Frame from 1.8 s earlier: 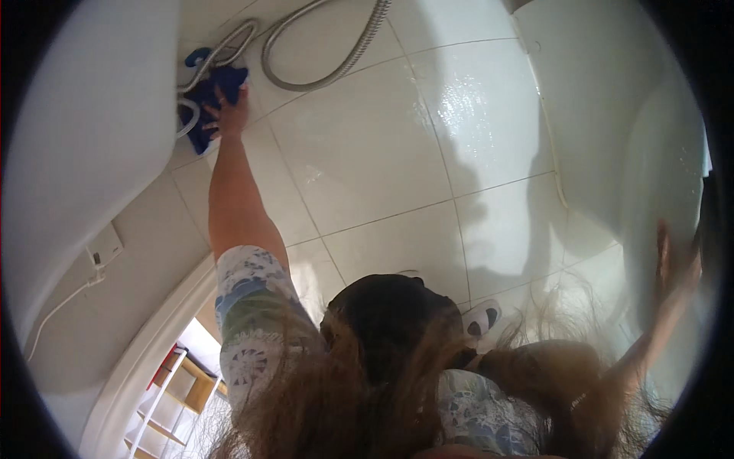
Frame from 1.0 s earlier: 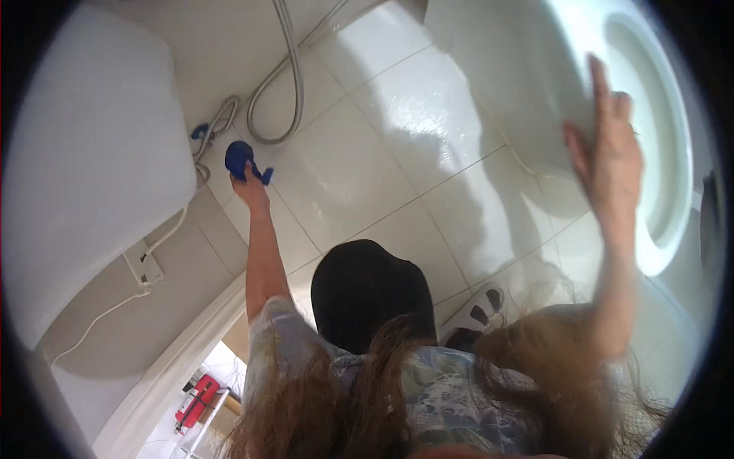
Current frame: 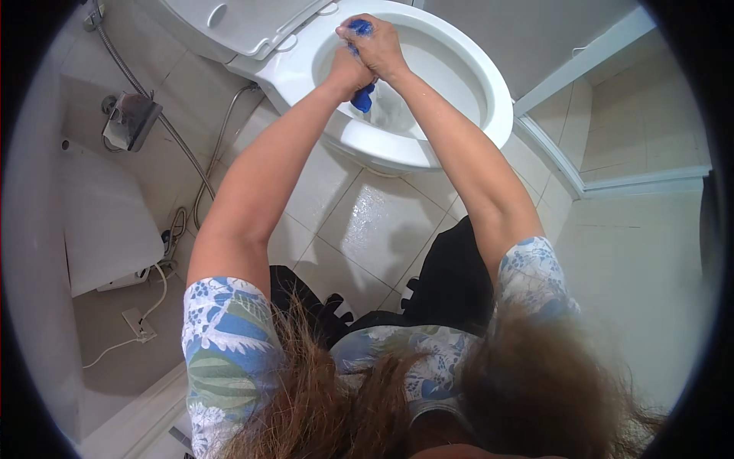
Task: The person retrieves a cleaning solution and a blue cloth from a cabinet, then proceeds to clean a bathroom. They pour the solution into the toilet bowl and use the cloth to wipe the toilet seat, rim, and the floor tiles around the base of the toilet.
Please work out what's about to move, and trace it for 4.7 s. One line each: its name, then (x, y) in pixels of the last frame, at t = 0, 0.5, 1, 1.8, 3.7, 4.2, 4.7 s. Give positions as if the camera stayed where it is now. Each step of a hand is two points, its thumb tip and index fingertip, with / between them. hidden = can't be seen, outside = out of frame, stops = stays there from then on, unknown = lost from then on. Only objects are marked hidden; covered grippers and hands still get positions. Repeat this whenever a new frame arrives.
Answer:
blue cleaning cloth: (361, 63) (373, 63) (246, 154) (281, 226) (179, 265) (189, 256) (200, 257)
left hand: (382, 68)/(371, 62) (384, 80)/(367, 70) (215, 160)/(217, 150) (303, 262)/(314, 246) (187, 238)/(172, 255) (185, 270)/(185, 271) (208, 254)/(194, 257)
right hand: (333, 33)/(344, 25) (365, 37)/(368, 35) (251, 148)/(238, 123) (324, 127)/(295, 109) unknown

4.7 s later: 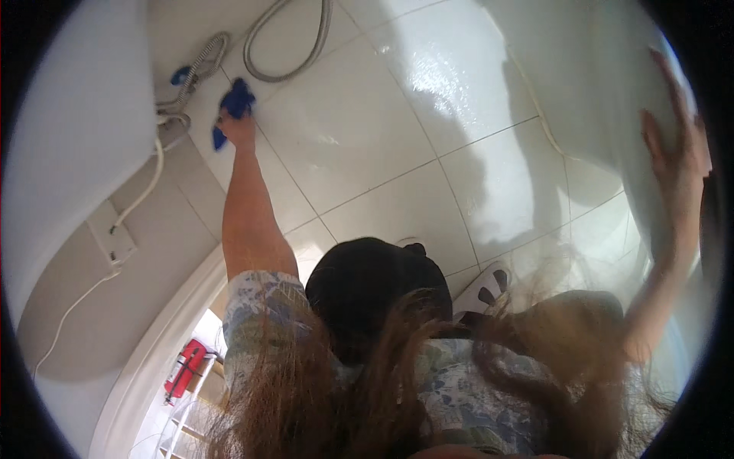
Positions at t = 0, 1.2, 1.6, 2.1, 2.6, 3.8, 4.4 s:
blue cleaning cloth: (234, 107) hidden hidden hidden hidden (480, 133) (494, 127)

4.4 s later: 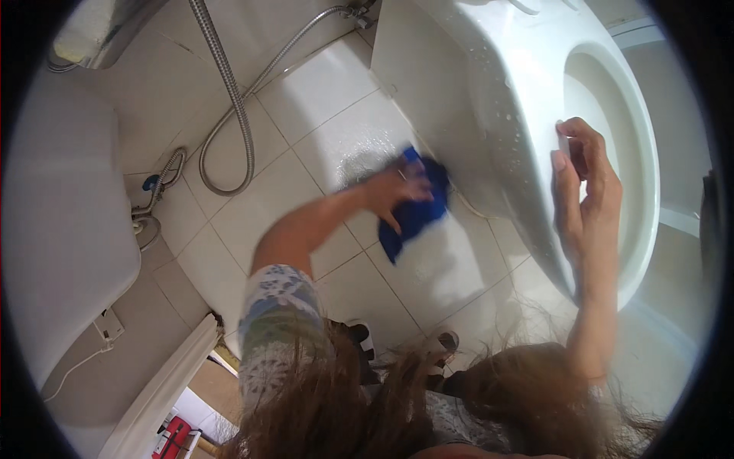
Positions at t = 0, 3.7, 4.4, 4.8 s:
blue cleaning cloth: (413, 204) (211, 242) (311, 198) (635, 160)
left hand: (399, 232)/(433, 197) (218, 244)/(204, 243) (246, 87)/(305, 111) (627, 116)/(615, 117)

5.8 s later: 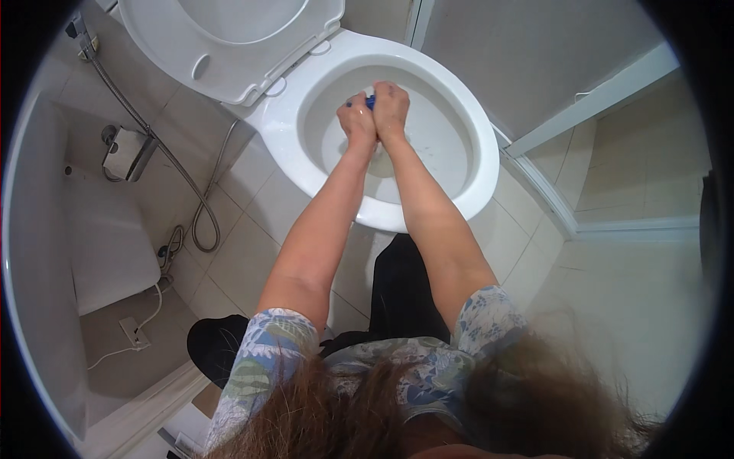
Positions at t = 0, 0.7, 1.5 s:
blue cleaning cloth: (369, 102) (385, 95) (235, 214)
left hand: (358, 92)/(369, 97) (383, 91)/(385, 96) (184, 220)/(208, 221)
right hand: (377, 83)/(375, 87) (394, 88)/(386, 90) (259, 169)/(259, 165)

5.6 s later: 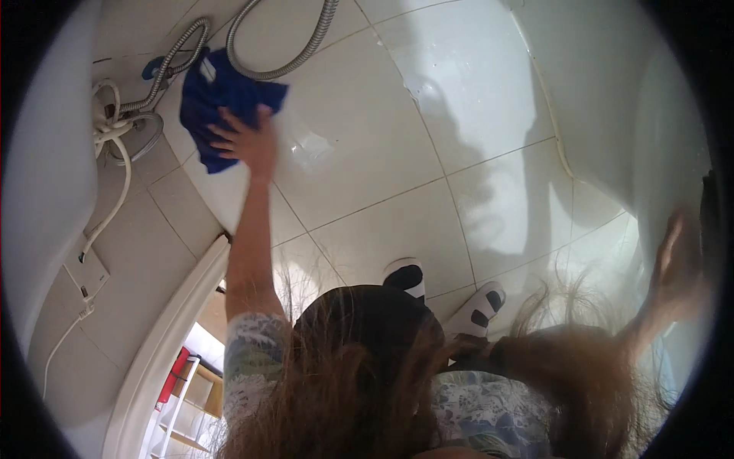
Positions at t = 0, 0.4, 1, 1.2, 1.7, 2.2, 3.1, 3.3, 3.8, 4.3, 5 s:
blue cleaning cloth: (225, 106) (378, 135) (449, 103) outside (212, 71) (189, 106) (163, 115) (183, 116) (215, 140) (468, 124) hidden
left hand: (268, 108)/(219, 111) (419, 171)/(428, 156) (463, 149)/(489, 124) outside (221, 83)/(188, 82) (215, 101)/(185, 109) (207, 83)/(190, 89) (205, 124)/(189, 113) (276, 148)/(258, 133) (496, 201)/(512, 179) unknown

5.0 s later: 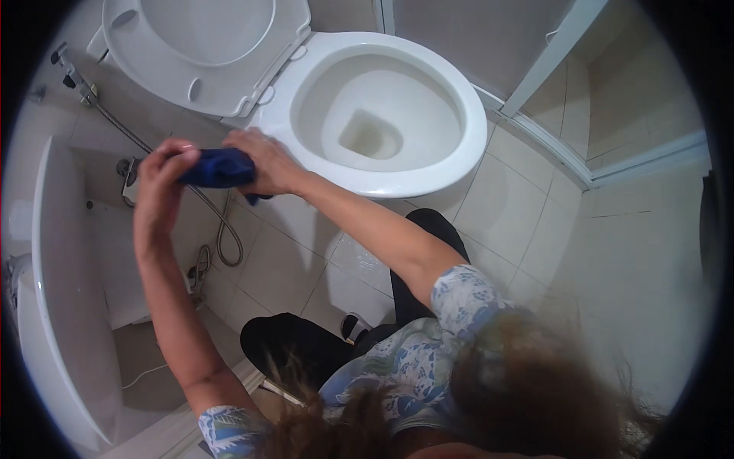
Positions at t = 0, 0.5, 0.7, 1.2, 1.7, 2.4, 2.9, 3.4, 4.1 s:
blue cleaning cloth: (220, 169) (246, 139) (323, 67) (385, 142) (356, 133) (264, 219) (244, 209) (377, 244) (260, 208)
left hand: (186, 162)/(189, 155) (227, 106)/(263, 105) (282, 34)/(302, 48) (379, 136)/(383, 130) (372, 151)/(370, 150) (236, 232)/(234, 218) (256, 242)/(251, 229) (408, 269)/(418, 246) (291, 200)/(271, 186)
right hand: (239, 190)/(228, 137) (238, 166)/(230, 129) (331, 38)/(324, 42) (328, 110)/(320, 114) (325, 104)/(329, 102) (236, 193)/(254, 178) (266, 210)/(272, 204) (400, 227)/(397, 211) (380, 193)/(379, 155)

